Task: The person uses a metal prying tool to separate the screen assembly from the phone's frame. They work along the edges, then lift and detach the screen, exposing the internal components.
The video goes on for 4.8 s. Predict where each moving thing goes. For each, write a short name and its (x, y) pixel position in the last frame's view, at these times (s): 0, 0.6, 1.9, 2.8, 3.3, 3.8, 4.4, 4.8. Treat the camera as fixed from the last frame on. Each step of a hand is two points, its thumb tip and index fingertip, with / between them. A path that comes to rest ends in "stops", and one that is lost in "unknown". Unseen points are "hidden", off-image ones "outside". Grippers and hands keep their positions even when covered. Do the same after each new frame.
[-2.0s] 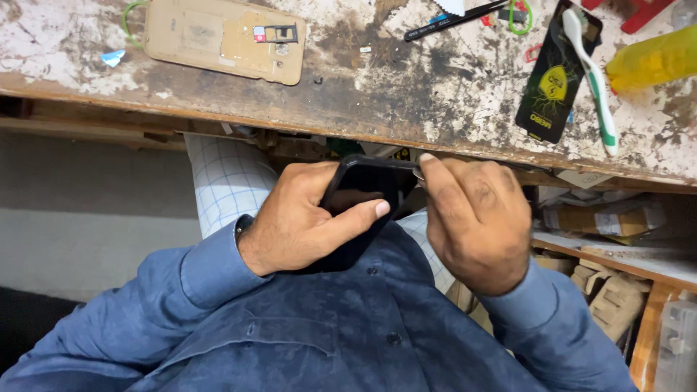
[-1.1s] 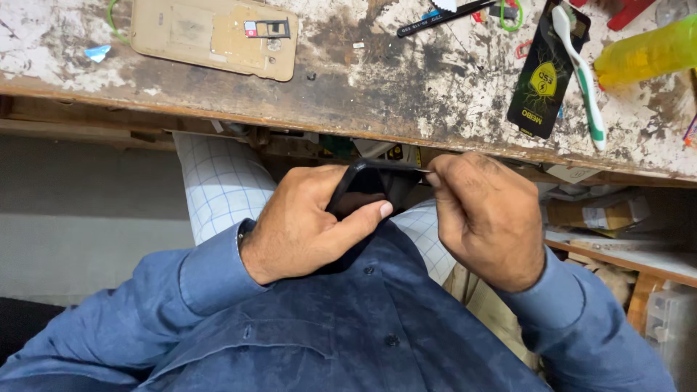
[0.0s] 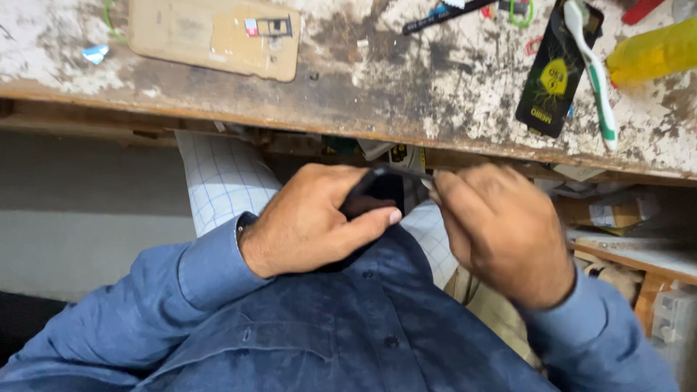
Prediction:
black smartphone: (372, 203) (394, 211) (398, 215) (400, 223) (396, 225) (397, 236) stops
flat metal prying tool: (428, 185) (466, 206) (431, 201) (423, 204) (449, 219) (451, 230) (444, 236) (444, 233)
left hand: (391, 219)/(388, 199) (395, 236)/(402, 211) (399, 238)/(389, 222) (392, 252)/(394, 233) (373, 252)/(374, 239) (366, 256)/(376, 242) stops
right hand: (445, 197)/(444, 179) (476, 213)/(479, 204) (441, 206)/(446, 201) (435, 209)/(441, 206) (461, 228)/(459, 215) (463, 230)/(467, 226) (453, 235)/(457, 232) (456, 231)/(463, 225)

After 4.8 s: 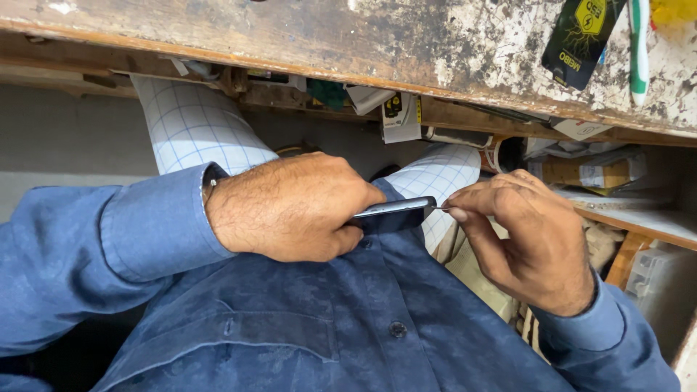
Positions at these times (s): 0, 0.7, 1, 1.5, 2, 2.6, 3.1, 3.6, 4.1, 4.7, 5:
black smartphone: (386, 216) (386, 213) (382, 214) (384, 223) (385, 230) (377, 223) (392, 51) outside outside outside outside
flat metal prying tool: (441, 209) (430, 207) (427, 205) (424, 213) (421, 224) (444, 194) (474, 157) (489, 88) (480, 75) (483, 45) (487, 47)
left hand: (352, 239)/(361, 222) (350, 239)/(365, 220) (347, 239)/(366, 218) (346, 247)/(366, 218) (349, 250)/(365, 222) (338, 249)/(356, 218) outside outside outside outside outside
right hand: (454, 207)/(464, 201) (453, 212)/(445, 198) (449, 211)/(439, 196) (441, 223)/(435, 210) (437, 236)/(432, 224) (435, 240)/(436, 237) (495, 178)/(497, 165) (507, 89)/(512, 94) (486, 80)/(505, 89) (495, 49)/(513, 68) (500, 65)/(509, 72)

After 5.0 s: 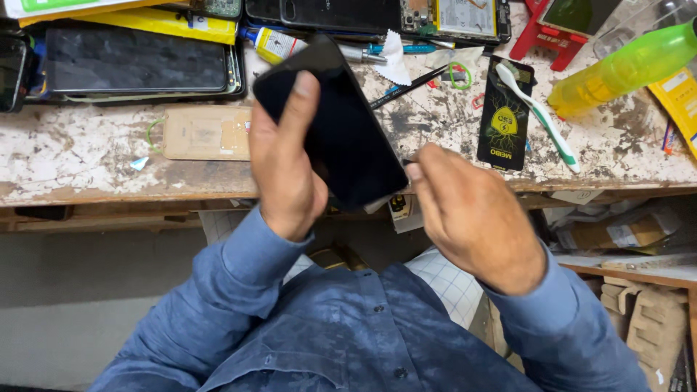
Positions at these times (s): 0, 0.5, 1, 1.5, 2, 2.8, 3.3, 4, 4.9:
black smartphone: (332, 124) (333, 105) (334, 103) (315, 102) (309, 101) (321, 110) (326, 155) (340, 164) (349, 164)
flat metal prying tool: (408, 162) (404, 118) (426, 134) (426, 134) (426, 134) (426, 134) (406, 125) (412, 122) (421, 152)
left hand: (303, 83)/(305, 60) (284, 51)/(292, 25) (298, 51)/(286, 22) (348, 108)/(302, 78) (345, 107)/(294, 66) (303, 92)/(282, 51) (303, 115)/(319, 97) (325, 128)/(337, 108) (347, 138)/(349, 121)
right hand: (412, 173)/(423, 174) (408, 127)/(409, 93) (417, 176)/(411, 136) (408, 175)/(405, 138) (399, 181)/(409, 172) (400, 185)/(403, 149) (401, 136)/(407, 116) (405, 128)/(419, 115) (403, 149)/(412, 141)

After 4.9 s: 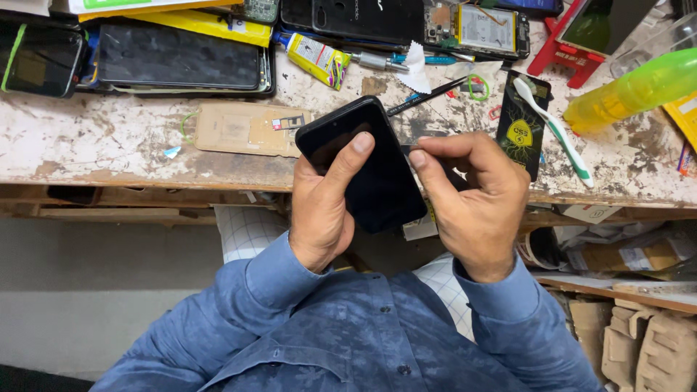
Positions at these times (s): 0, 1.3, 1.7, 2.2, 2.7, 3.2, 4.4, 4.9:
black smartphone: (365, 167) (357, 168) (364, 188) (374, 181) (375, 181) (371, 184) (374, 201) (375, 202)
flat metal prying tool: (436, 157) (434, 185) (441, 169) (413, 153) (412, 148) (392, 144) (453, 162) (472, 182)
left hand: (364, 142)/(366, 126) (340, 139)/(347, 120) (326, 130)/(347, 118) (354, 149)/(355, 131) (358, 154)/(357, 134) (359, 163)/(347, 161) (390, 184)/(376, 182) (393, 186)/(378, 182)
right hand: (419, 153)/(427, 146) (403, 164)/(412, 160) (430, 173)/(434, 158) (418, 159)/(425, 152) (418, 154)/(424, 144) (396, 149)/(404, 148) (439, 165)/(445, 152) (431, 166)/(438, 159)

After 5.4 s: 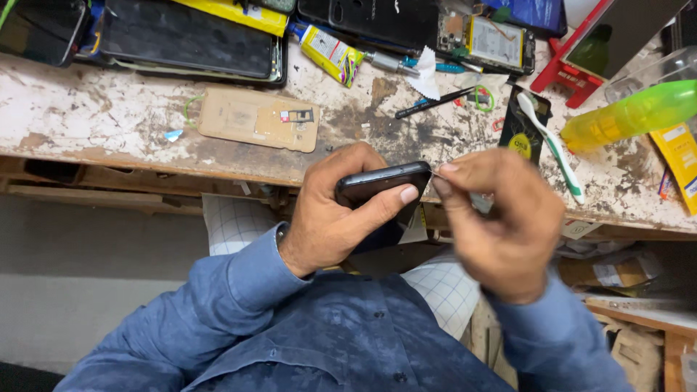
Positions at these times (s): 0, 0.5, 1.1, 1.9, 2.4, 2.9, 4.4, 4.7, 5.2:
black smartphone: (381, 201) (376, 222) (388, 218) (390, 197) (391, 198) (388, 200) (388, 210) (394, 194) (376, 146)
flat metal prying tool: (474, 197) (425, 195) (450, 169) (478, 138) (460, 139) (448, 141) (439, 183) (466, 134) (460, 125)
left hand: (408, 195)/(383, 194) (401, 212)/(377, 211) (413, 196)/(391, 194) (414, 171)/(395, 171) (414, 171)/(396, 171) (411, 169)/(391, 172) (418, 207)/(393, 196) (407, 162)/(404, 146) (359, 83)/(369, 72)
right hand: (441, 176)/(451, 175) (436, 200)/(452, 200) (489, 179)/(458, 156) (458, 158)/(460, 160) (444, 156)/(452, 164) (432, 160)/(444, 162) (444, 200)/(455, 199) (466, 140)/(469, 135) (446, 144)/(446, 129)

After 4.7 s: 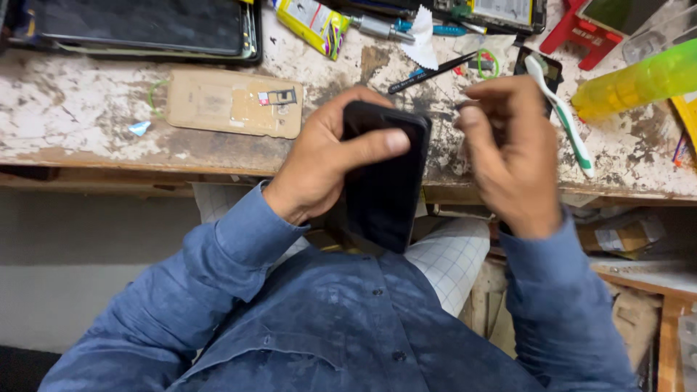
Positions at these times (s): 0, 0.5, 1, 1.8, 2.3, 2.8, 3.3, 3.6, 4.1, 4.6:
black smartphone: (386, 177) (365, 123) (381, 148) (370, 131) (382, 126) (428, 76) (459, 67) (470, 89) (462, 101) (453, 116)
flat metal prying tool: (463, 108) (456, 98) (456, 98) (456, 98) (456, 98) (513, 84) (575, 69) (615, 88) (541, 60) (515, 64)
left hand: (399, 141)/(395, 122) (341, 51)/(353, 37) (396, 90)/(351, 37) (416, 148)/(361, 87) (426, 155)/(368, 68) (437, 127)/outside (458, 102)/(434, 2) (471, 109)/(467, 69) (470, 117)/(462, 77) (466, 134)/(447, 91)
right hand: (466, 112)/(469, 106) (444, 117)/(443, 100) (429, 184)/(433, 134) (425, 175)/(441, 111) (427, 175)/(450, 128) (448, 92)/(456, 76) (558, 67)/(563, 64) (549, 71)/(565, 66) (535, 67)/(551, 57) (514, 72)/(527, 71)

